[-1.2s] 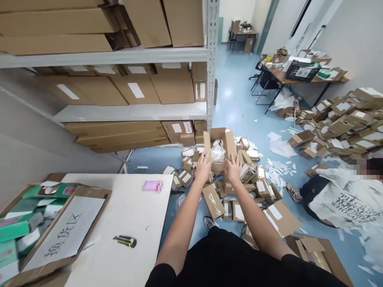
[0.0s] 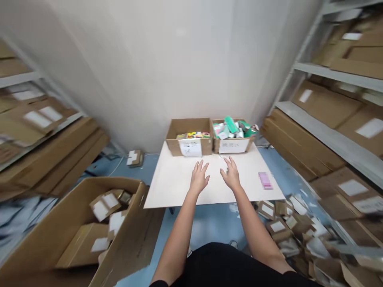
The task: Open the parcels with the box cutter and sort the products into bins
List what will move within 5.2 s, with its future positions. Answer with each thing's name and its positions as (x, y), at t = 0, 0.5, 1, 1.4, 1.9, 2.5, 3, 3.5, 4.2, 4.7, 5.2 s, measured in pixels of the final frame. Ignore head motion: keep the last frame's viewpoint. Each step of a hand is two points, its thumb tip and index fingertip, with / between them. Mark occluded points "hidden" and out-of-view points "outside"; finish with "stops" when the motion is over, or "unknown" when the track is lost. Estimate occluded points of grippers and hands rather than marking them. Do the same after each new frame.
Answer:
small taped cardboard parcel with white label: hidden (118, 250) (118, 250) (118, 250) (112, 259) (107, 256) (90, 218) (174, 169) (196, 170) (203, 169) (203, 170)
left hand: (208, 176)/(209, 163) (121, 209)/(114, 199) (88, 230)/(78, 226) (88, 255)/(77, 259) (115, 261)/(105, 276) (99, 264)/(93, 268) (81, 229)/(77, 225) (169, 180)/(168, 174) (194, 191)/(195, 178) (198, 173)/(200, 166) (202, 173)/(201, 162)
right hand: (222, 168)/(223, 158) (134, 194)/(130, 184) (103, 202)/(94, 196) (97, 222)/(85, 222) (116, 248)/(107, 249) (112, 247)/(106, 244) (106, 211)/(99, 206) (182, 177)/(180, 170) (201, 174)/(202, 173) (206, 176)/(210, 171) (224, 169)/(225, 164)

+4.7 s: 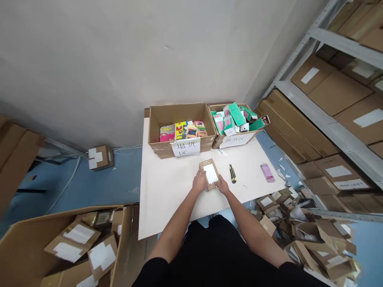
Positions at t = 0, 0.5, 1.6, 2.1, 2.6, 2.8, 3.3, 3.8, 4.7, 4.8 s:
yellow and black box cutter: (232, 174) (232, 172) (209, 166) (209, 168) (214, 173) (224, 183) (233, 183) (239, 184) stops
left hand: (206, 182)/(206, 172) (210, 180)/(206, 166) (215, 181)/(207, 168) (214, 182)/(208, 168) (213, 182)/(208, 168) (212, 182)/(207, 168) (216, 181)/(209, 171) (223, 181)/(221, 171) (223, 177)/(219, 168) (222, 176)/(218, 167)
right hand: (215, 182)/(217, 174) (235, 172)/(233, 164) (214, 169)/(210, 162) (211, 172)/(209, 165) (218, 182)/(215, 173) (229, 190)/(223, 182) (237, 189)/(233, 180) (240, 178)/(240, 180) (238, 179)/(238, 183) (237, 178)/(238, 183)

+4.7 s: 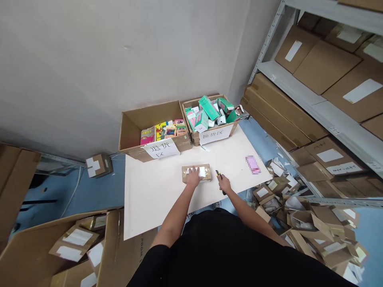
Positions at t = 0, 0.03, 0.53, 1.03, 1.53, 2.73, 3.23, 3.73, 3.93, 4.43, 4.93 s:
small taped cardboard parcel with white label: (197, 173) (197, 173) (193, 173) (187, 174) (191, 178) (195, 176) (182, 181) (170, 182) (166, 186) (170, 184) (170, 184)
yellow and black box cutter: (221, 181) (220, 181) (204, 162) (206, 173) (212, 175) (208, 167) (195, 177) (181, 185) (178, 187) (166, 175) (167, 177)
left hand: (201, 176)/(198, 167) (200, 174)/(197, 166) (188, 182)/(187, 178) (194, 185)/(189, 172) (197, 182)/(192, 172) (195, 181)/(190, 175) (173, 189)/(169, 186) (167, 192)/(164, 189) (160, 189)/(155, 183) (173, 192)/(166, 176) (173, 192)/(166, 177)
right hand: (216, 176)/(217, 180) (216, 175)/(217, 180) (199, 162)/(204, 161) (198, 174)/(204, 173) (207, 170)/(210, 175) (202, 167)/(207, 166) (191, 170)/(192, 174) (176, 178)/(178, 181) (171, 181)/(174, 183) (165, 177)/(169, 176) (166, 184)/(169, 180)

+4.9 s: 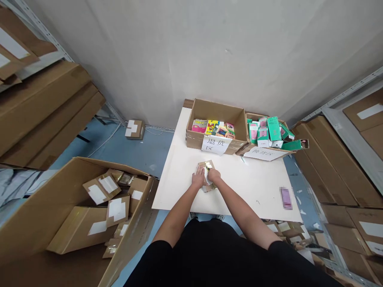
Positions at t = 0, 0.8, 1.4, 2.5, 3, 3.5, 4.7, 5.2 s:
small taped cardboard parcel with white label: (208, 176) (218, 175) (223, 177) (220, 173) stops
yellow and black box cutter: (208, 169) (237, 196) (243, 189) (233, 171) (228, 191) (238, 176) (245, 201) (247, 183)
left hand: (208, 185)/(206, 169) (222, 182)/(212, 175) (225, 183)/(225, 174) (215, 180)/(213, 174) (215, 183)/(221, 170) (221, 180)/(219, 172) (216, 176)/(212, 165) (216, 173)/(209, 166)
right hand: (205, 175)/(208, 173) (235, 189)/(234, 193) (240, 182)/(241, 188) (226, 173)/(232, 173) (224, 186)/(228, 188) (237, 172)/(236, 177) (243, 195)/(244, 198) (236, 185)/(235, 177)

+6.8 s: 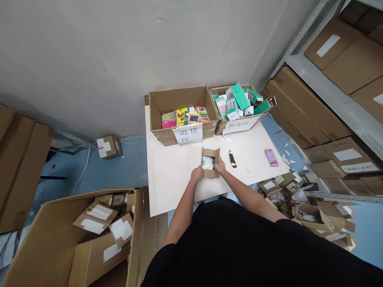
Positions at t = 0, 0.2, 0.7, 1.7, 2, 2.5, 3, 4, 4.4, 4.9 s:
small taped cardboard parcel with white label: (209, 163) (208, 162) (210, 163) (210, 162) (210, 162) (210, 163) (202, 163) (186, 163) (179, 167) (178, 167)
green and white product box: hidden hidden hidden (207, 172) (207, 172) (206, 167) (207, 157) (205, 156) (209, 157) (211, 155)
left hand: (202, 168)/(202, 168) (199, 166)/(199, 169) (203, 171)/(206, 170) (207, 181)/(206, 180) stops
right hand: (214, 165)/(215, 156) (215, 163)/(217, 157) (215, 165)/(211, 156) (210, 171)/(204, 166) (209, 174)/(203, 162) (209, 173)/(204, 161) (210, 158)/(208, 152) (211, 151)/(208, 146) (208, 157)/(209, 150) (216, 161)/(214, 150)

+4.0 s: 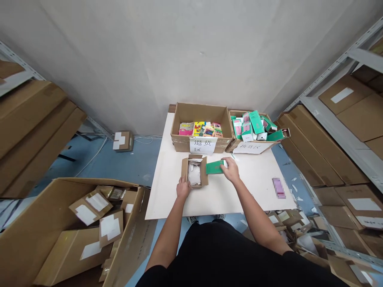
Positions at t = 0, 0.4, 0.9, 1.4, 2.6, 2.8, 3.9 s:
small taped cardboard parcel with white label: (194, 171) (187, 174) stops
green and white product box: (215, 167) (217, 171) (219, 169) (220, 169) (219, 170) (220, 170) (232, 176)
pale blue tumbler: hidden hidden hidden hidden (226, 163) (237, 155) (234, 154)
left hand: (191, 188)/(190, 188) (184, 192)/(183, 188) (214, 174)/(216, 164) (215, 162)/(211, 155) (218, 175)/(216, 164) (218, 174)/(215, 159) (241, 148)/(222, 128)
right hand: (221, 165)/(219, 159) (216, 171)/(217, 165) (222, 177)/(222, 165) (221, 171)/(224, 162) (225, 163)/(228, 159) (238, 150)/(241, 147) (234, 166)/(239, 144)

